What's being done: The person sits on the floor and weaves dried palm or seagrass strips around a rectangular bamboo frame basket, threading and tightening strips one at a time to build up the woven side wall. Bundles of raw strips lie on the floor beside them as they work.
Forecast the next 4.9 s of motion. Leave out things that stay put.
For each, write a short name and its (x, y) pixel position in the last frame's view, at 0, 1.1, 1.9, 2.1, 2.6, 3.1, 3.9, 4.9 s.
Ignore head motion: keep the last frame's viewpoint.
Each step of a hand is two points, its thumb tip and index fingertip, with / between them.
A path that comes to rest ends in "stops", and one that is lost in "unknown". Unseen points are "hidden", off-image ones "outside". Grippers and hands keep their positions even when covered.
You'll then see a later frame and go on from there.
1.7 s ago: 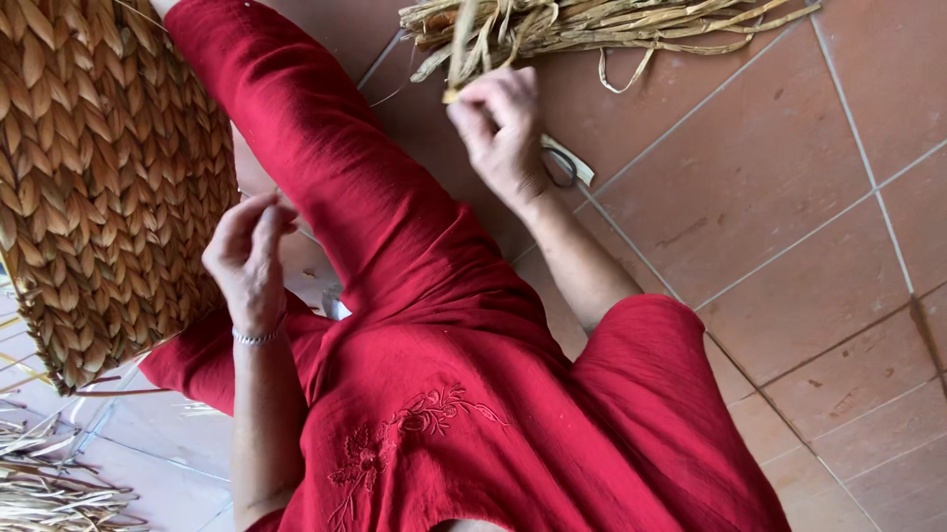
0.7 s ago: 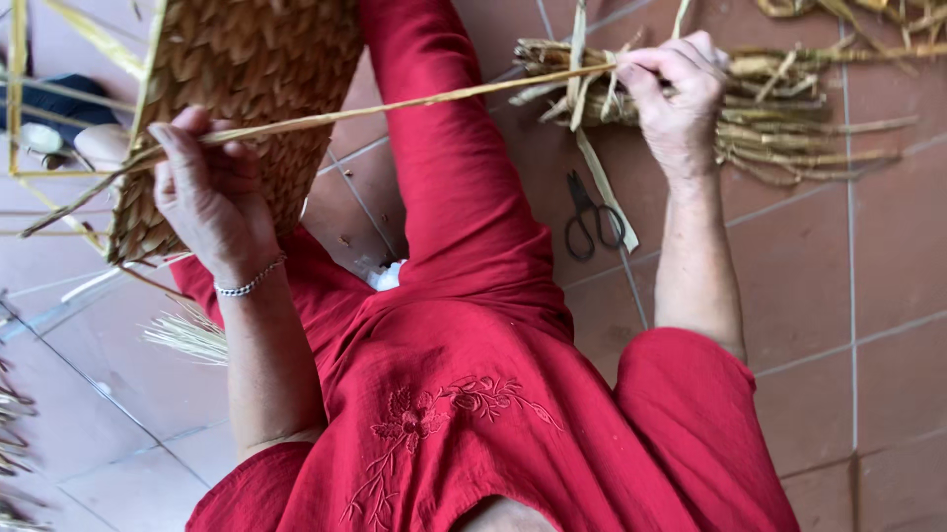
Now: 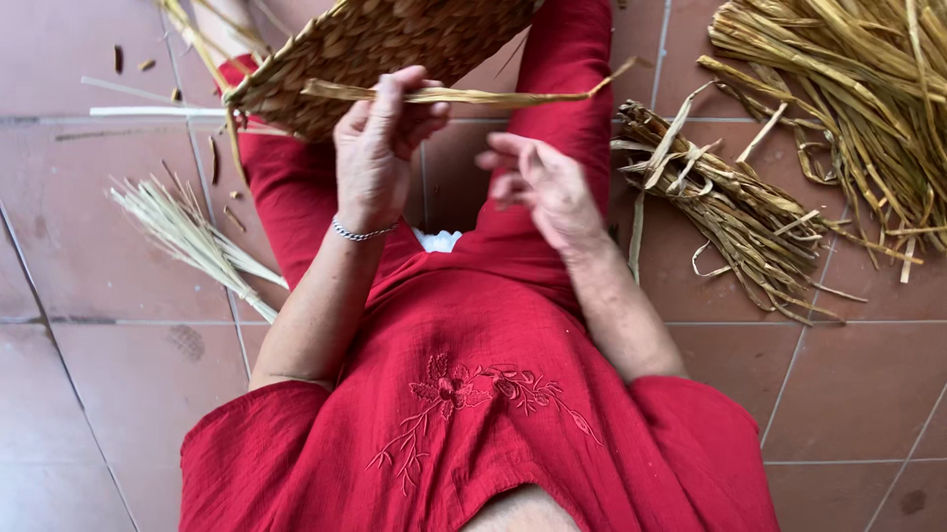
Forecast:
woven rectangular basket with yellow frame: (377, 44) (377, 44) (377, 44) (377, 44) outside outside outside outside
long dried seagrass strip: (466, 98) (500, 37) (558, 26) outside (484, 119) (430, 144) (437, 129) (500, 86)
left hand: (383, 86)/(418, 77) (275, 188)/(306, 169) (290, 168)/(311, 164) (344, 176)/(333, 145) (355, 23)/(358, 4) (367, 7)/outside outside outside
right hand: (535, 149)/(503, 147) outside outside outside (438, 15)/(437, 18) (402, 25)/(404, 32) (397, 8)/(404, 24) (475, 24)/(479, 21)

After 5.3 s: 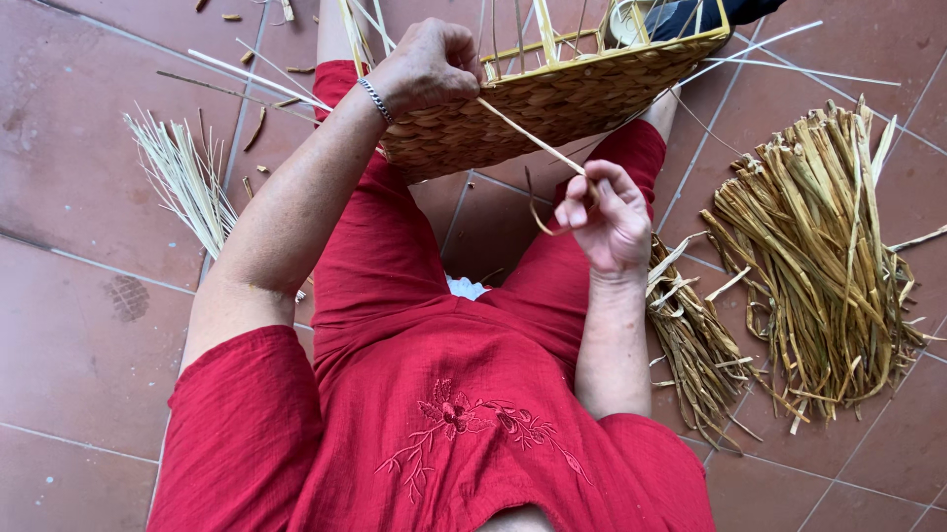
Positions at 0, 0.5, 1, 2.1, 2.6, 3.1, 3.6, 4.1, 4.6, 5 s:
woven rectangular basket with yellow frame: (545, 92) (545, 89) (551, 91) (553, 107) (554, 111) (549, 119) (543, 127) (545, 130) (550, 116) (550, 115)
long dried seagrass strip: (577, 168) (738, 188) (633, 222) (485, 188) (482, 172) (482, 183) (474, 188) (476, 190) (481, 179) (497, 149)
left hand: (468, 87)/(468, 78) (473, 87)/(474, 74) (475, 89)/(472, 77) (478, 106)/(481, 93) (459, 28)/(464, 42) (490, 91)/(487, 64) (485, 117)/(491, 88) (484, 123)/(492, 105) (490, 107)/(495, 90) (471, 119)/(474, 108)
right hand: (607, 188)/(597, 166) (867, 294)/(884, 243) (686, 219)/(672, 217) (498, 115)/(503, 119) (494, 121)/(501, 118) (492, 126)/(502, 126) (487, 132)/(496, 128) (490, 134)/(500, 131) (495, 123)/(501, 123) (500, 168)/(508, 165)

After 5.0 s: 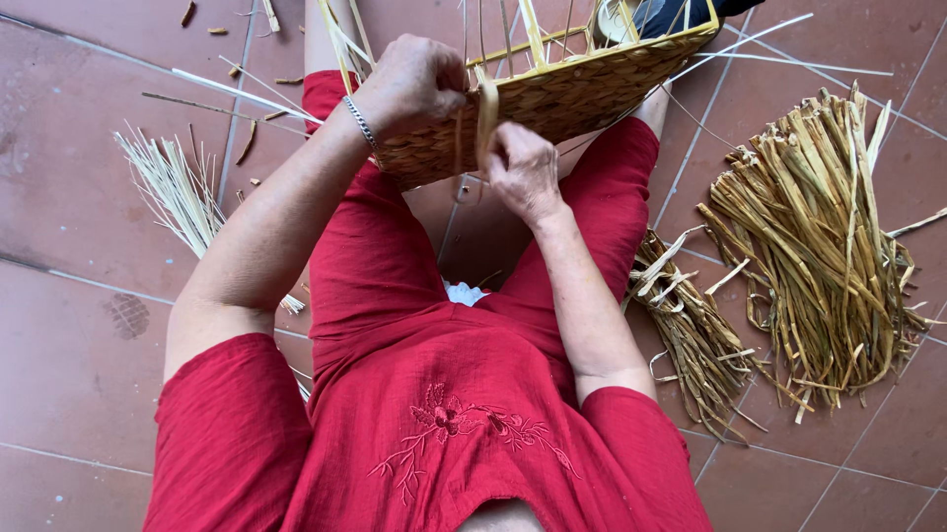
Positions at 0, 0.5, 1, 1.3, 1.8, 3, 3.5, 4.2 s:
long dried seagrass strip: (485, 130) (484, 133) (490, 126) (480, 165) (478, 166) (701, 243) (623, 256) (520, 187)
left hand: (456, 99)/(458, 87) (456, 91)/(460, 77) (455, 82)/(454, 75) (458, 85)/(455, 80) (460, 90)/(456, 76) (431, 13)/(457, 6) (493, 45)/outside (475, 48)/(473, 37)
right hand: (489, 151)/(497, 147) (489, 270)/(493, 255) (470, 117)/(478, 119) (485, 183)/(485, 182) (478, 120)/(480, 128) (793, 359)/(810, 317) (694, 207)/(680, 199) (510, 105)/(513, 99)

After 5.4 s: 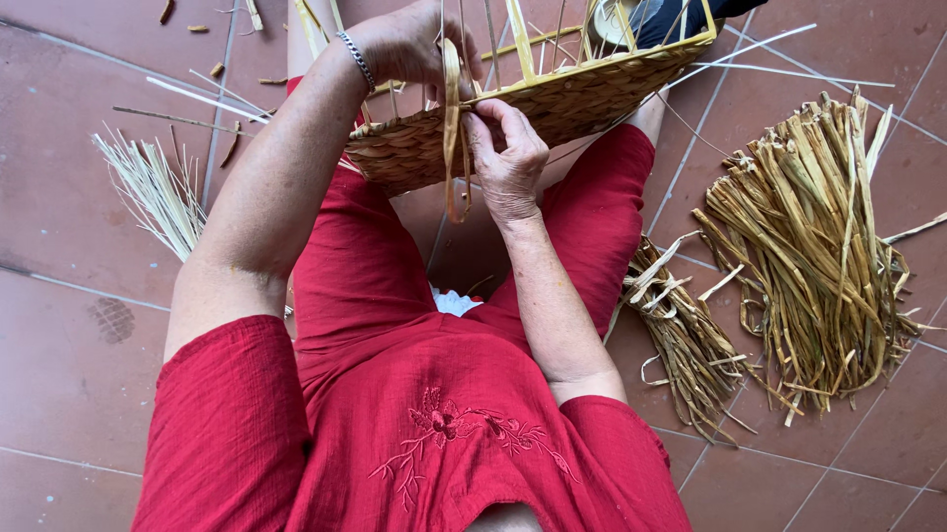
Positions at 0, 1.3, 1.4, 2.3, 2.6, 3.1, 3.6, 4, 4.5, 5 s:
long dried seagrass strip: (451, 185) (492, 132) (492, 130) (480, 149) (505, 138) (662, 177) (641, 223) (505, 210) (509, 188) (472, 190)
left hand: (462, 100)/(463, 81) (454, 127)/(468, 43) (456, 118)/(464, 32) (459, 96)/(452, 68) (456, 92)/(456, 81) (433, 75)/(457, 56) (448, 25)/(462, 3) (468, 76)/outside (454, 22)/(457, 18) (483, 66)/(479, 55)
right hand: (470, 114)/(482, 103) (472, 154)/(484, 145) (462, 134)/(470, 116) (480, 147)/(484, 138) (506, 129)/(515, 142) (724, 231)/(728, 189) (762, 248)/(730, 240) (486, 164)/(471, 161) (524, 89)/(515, 84) (500, 124)/(494, 86)

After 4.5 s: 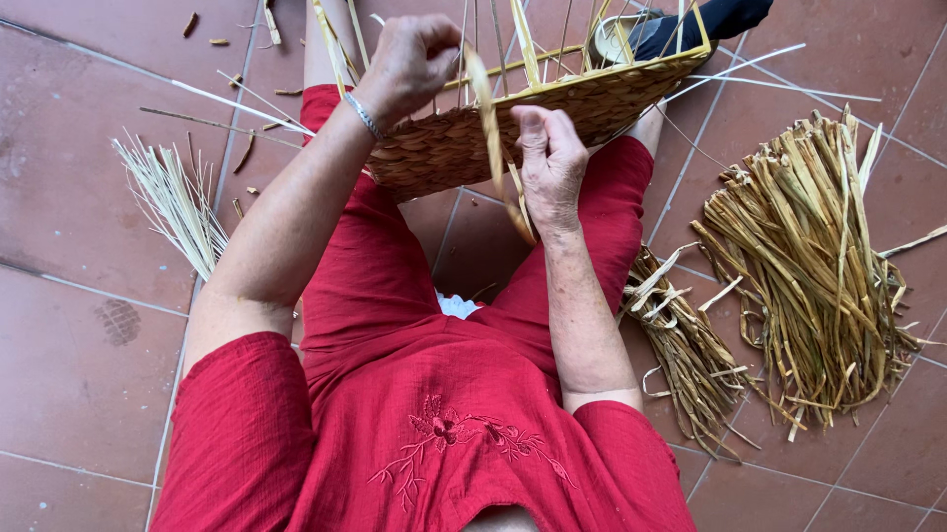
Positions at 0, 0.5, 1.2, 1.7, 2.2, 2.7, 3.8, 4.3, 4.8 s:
woven rectangular basket with yellow frame: (536, 106) (531, 111) (531, 109) (532, 115) (527, 113) (515, 109) (445, 99) (477, 115) (496, 122)
long dried seagrass strip: (511, 207) (475, 208) (478, 207) (486, 157) (580, 195) (561, 181) (513, 241) (519, 268) (530, 304)
left hand: (460, 52)/(464, 48) (487, 92)/(484, 82) (491, 102)/(479, 100) (481, 74)/(483, 82) (461, 108)/(484, 104) (434, 112)/(460, 86) (381, 81)/(381, 66) (433, 87)/(437, 76) (444, 126)/(452, 119)
right hand: (527, 114)/(518, 109) (503, 146)/(498, 111) (501, 147)/(503, 117) (515, 140)/(523, 147) (669, 268)/(672, 277) (588, 187)/(596, 168) (523, 258)/(530, 255) (527, 282)/(535, 277) (547, 343)/(549, 323)

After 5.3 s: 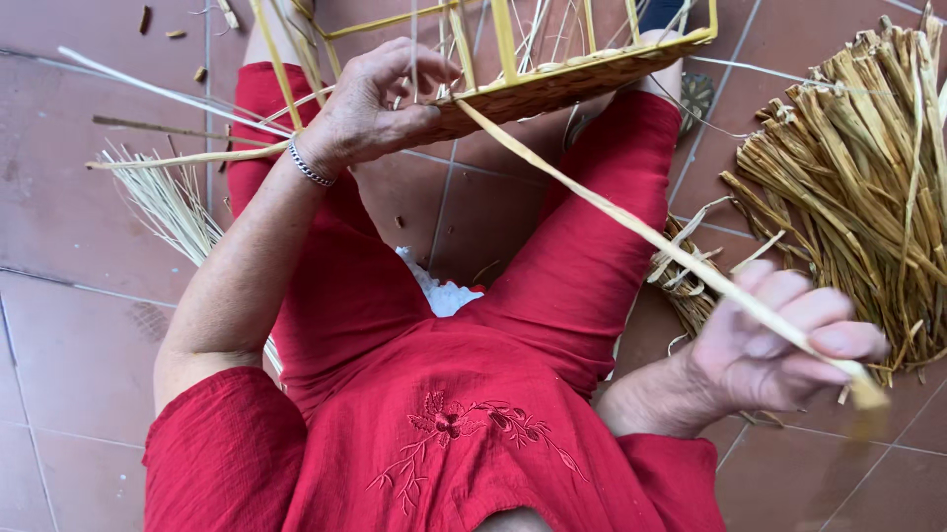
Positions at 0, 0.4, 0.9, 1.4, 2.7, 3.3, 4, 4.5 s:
woven rectangular basket with yellow frame: (503, 77) (523, 84) (535, 77) (537, 84) (535, 80) (535, 73) stops
long dried seagrass strip: (695, 266) (631, 278) (539, 213) (484, 166) (439, 205) (493, 194) (524, 139) (566, 197)
left hand: (439, 112)/(450, 76) (408, 2)/(464, 1) (488, 116)/(482, 52) (481, 48)/(478, 43) (490, 106)/(486, 84) (476, 73)/(495, 59) (493, 95)/(471, 56) (484, 92)/(483, 82)
right hand: (843, 380)/(813, 347) (785, 280)/(772, 249) (552, 193)/(549, 206) (498, 149)/(504, 131) (482, 123)/(503, 115) (503, 271)/(501, 261) (522, 138)/(530, 139) (566, 206)/(567, 211)

